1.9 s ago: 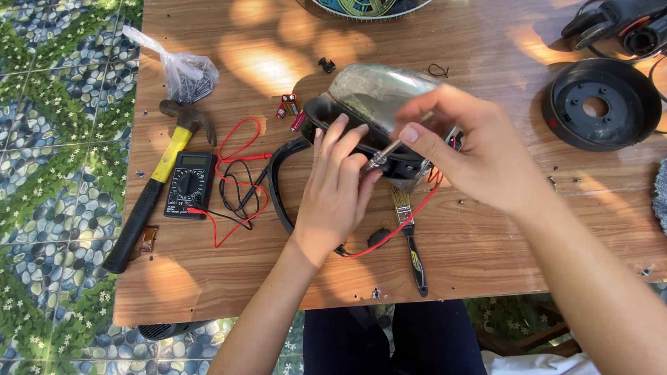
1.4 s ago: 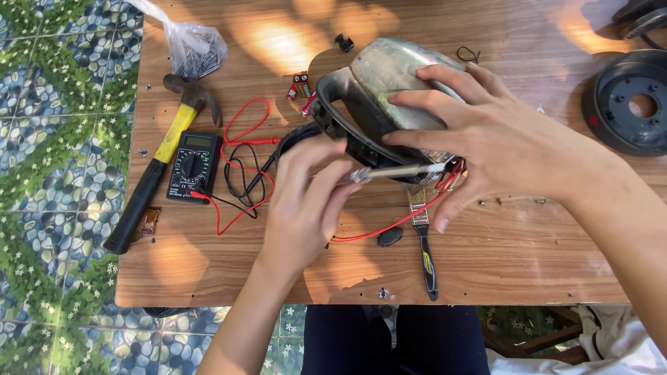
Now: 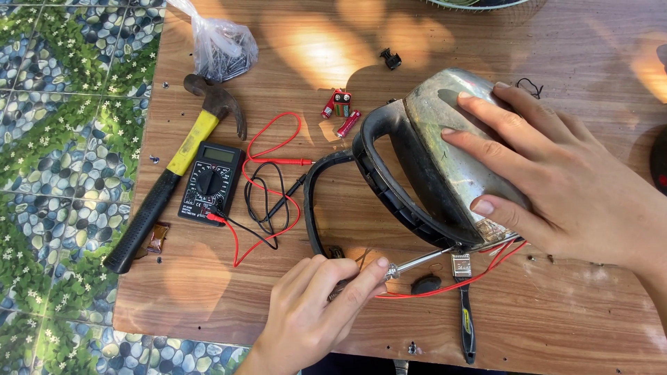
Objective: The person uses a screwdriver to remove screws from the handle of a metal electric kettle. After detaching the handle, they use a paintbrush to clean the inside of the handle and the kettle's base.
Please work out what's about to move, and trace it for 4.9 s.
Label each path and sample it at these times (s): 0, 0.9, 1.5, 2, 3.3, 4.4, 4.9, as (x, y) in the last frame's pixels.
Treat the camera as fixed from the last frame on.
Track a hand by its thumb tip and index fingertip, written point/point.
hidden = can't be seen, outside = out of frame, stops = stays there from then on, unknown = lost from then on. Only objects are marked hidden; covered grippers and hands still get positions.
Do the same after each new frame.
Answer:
clear-handled screwdriver: (396, 271) (395, 270) (397, 272) (399, 273) (388, 246) (392, 249) (400, 242)
left hand: (377, 277)/(382, 261) (379, 279)/(380, 261) (390, 286)/(383, 262) (393, 289)/(379, 271) (375, 248)/(359, 260) (406, 263)/(368, 258) (399, 254)/(385, 240)
right hand: (480, 204)/(453, 136) (478, 205)/(451, 138) (476, 205)/(451, 138) (483, 188)/(448, 138) (461, 182)/(442, 133) stops

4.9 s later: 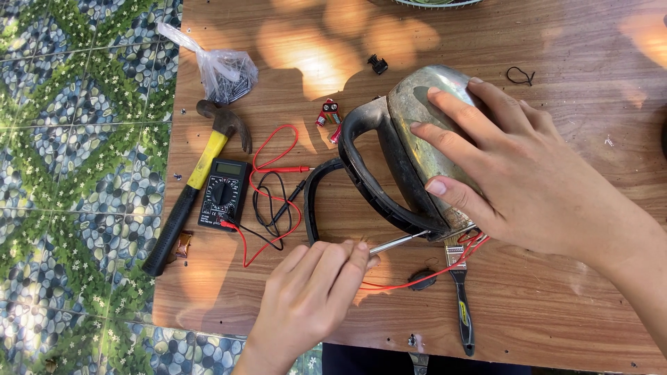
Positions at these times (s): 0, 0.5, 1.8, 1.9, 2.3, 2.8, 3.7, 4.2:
left hand: (377, 260)/(362, 247) (363, 257)/(365, 246) (394, 267)/(365, 252) (396, 273)/(371, 254) (394, 270)/(370, 245) (387, 266)/(365, 241) (382, 269)/(365, 243) (377, 256)/(364, 247)
right hand: (433, 190)/(424, 135) (434, 190)/(425, 130) (415, 238)/(412, 134) (415, 237)/(412, 133) (413, 237)/(410, 134) (410, 231)/(411, 131) stops

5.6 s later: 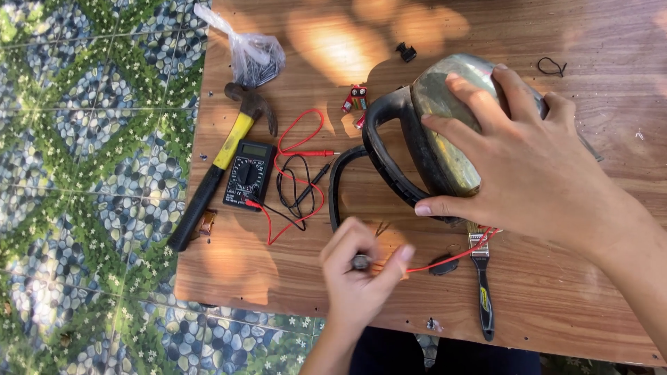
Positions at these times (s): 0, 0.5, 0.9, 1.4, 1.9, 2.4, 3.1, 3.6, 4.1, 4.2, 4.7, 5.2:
metal electric kettle body: (467, 125) (476, 127) (472, 129) (477, 145) (482, 151) (475, 152) (506, 140) stops
black D-shaped kettle handle: (398, 154) (404, 162) (383, 161) (382, 161) (382, 161) (347, 165) (344, 201) outside outside outside outside outside
clear-handled screwdriver: (362, 262) (433, 233) (373, 208) (369, 169) (358, 147) (301, 183) (289, 211) outside outside outside outside outside
left hand: (415, 239)/(392, 253) (433, 216)/(442, 201) (367, 197)/(367, 183) (383, 167)/(337, 147) (366, 155)/(351, 151) (335, 181)/(333, 170) (335, 210)/(348, 189) outside outside outside outside outside/(619, 364)
right hand: (421, 212)/(434, 117) (432, 191)/(441, 114) (435, 185)/(440, 115) (469, 175)/(467, 90) (492, 156)/(491, 95) (452, 187)/(458, 107) (400, 281)/(395, 224) outside/(641, 278) outside/(645, 341) outside/(645, 337) outside outside

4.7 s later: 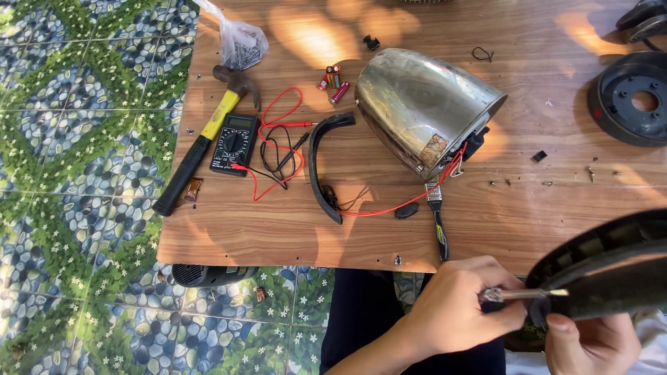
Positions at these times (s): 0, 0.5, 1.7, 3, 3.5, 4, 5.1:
metal electric kettle body: (427, 109) (427, 109) (427, 109) (427, 109) (427, 109) (427, 109) (404, 41)
black D-shaped kettle handle: (604, 269) (639, 288) (638, 242) (651, 166) outside (498, 31) hidden
clear-handled screwdriver: (516, 295) (530, 293) (298, 300) (420, 298) (412, 297) (292, 241) (276, 163)
left hand: (525, 310)/(526, 299) (526, 292)/(531, 280) (301, 313)/(318, 314) (416, 312)/(421, 317) (412, 296)/(418, 302) (290, 242)/(275, 236) (293, 160)/(274, 157)
right hand: (559, 314)/(579, 285) (565, 315)/(580, 305) unknown

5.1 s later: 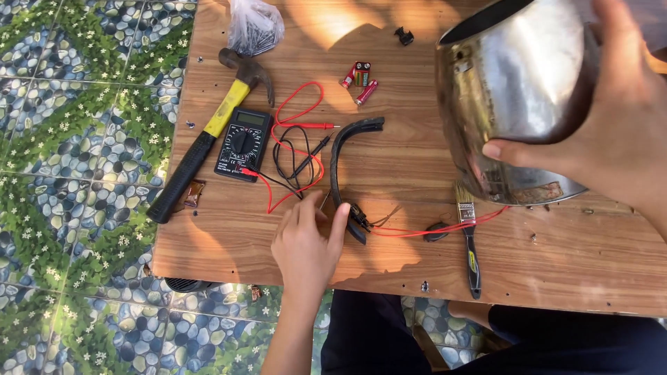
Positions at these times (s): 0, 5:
metal electric kettle body: (518, 102) (511, 45)
clear-handled screwdriver: (323, 203) (307, 222)
right hand: (499, 146)/outside (475, 106)/outside

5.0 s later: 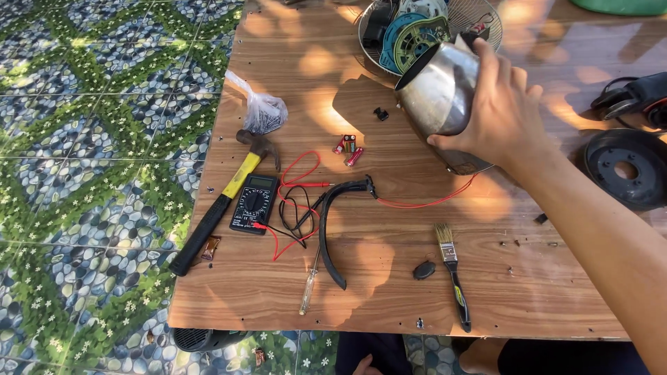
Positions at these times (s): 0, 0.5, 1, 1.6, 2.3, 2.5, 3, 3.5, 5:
black D-shaped kettle handle: hidden (524, 143) (524, 143) (534, 138) (492, 128) stops
curved black handle cover strip: (324, 224) (324, 224) (325, 214) (358, 237) (350, 237) (350, 237) (341, 243) (423, 187) outside
paintbrush with black and yellow handle: (453, 275) (453, 275) (453, 275) (453, 275) (453, 275) (453, 275) (510, 252) (513, 202) outside
right hand: (429, 148)/(474, 44) (399, 129)/(424, 40) (559, 48)/(531, 46) (536, 158)/(548, 157) (535, 194)/(555, 172) (457, 272)/(477, 279) (499, 286)/(494, 292) (508, 238)/(506, 222) outside

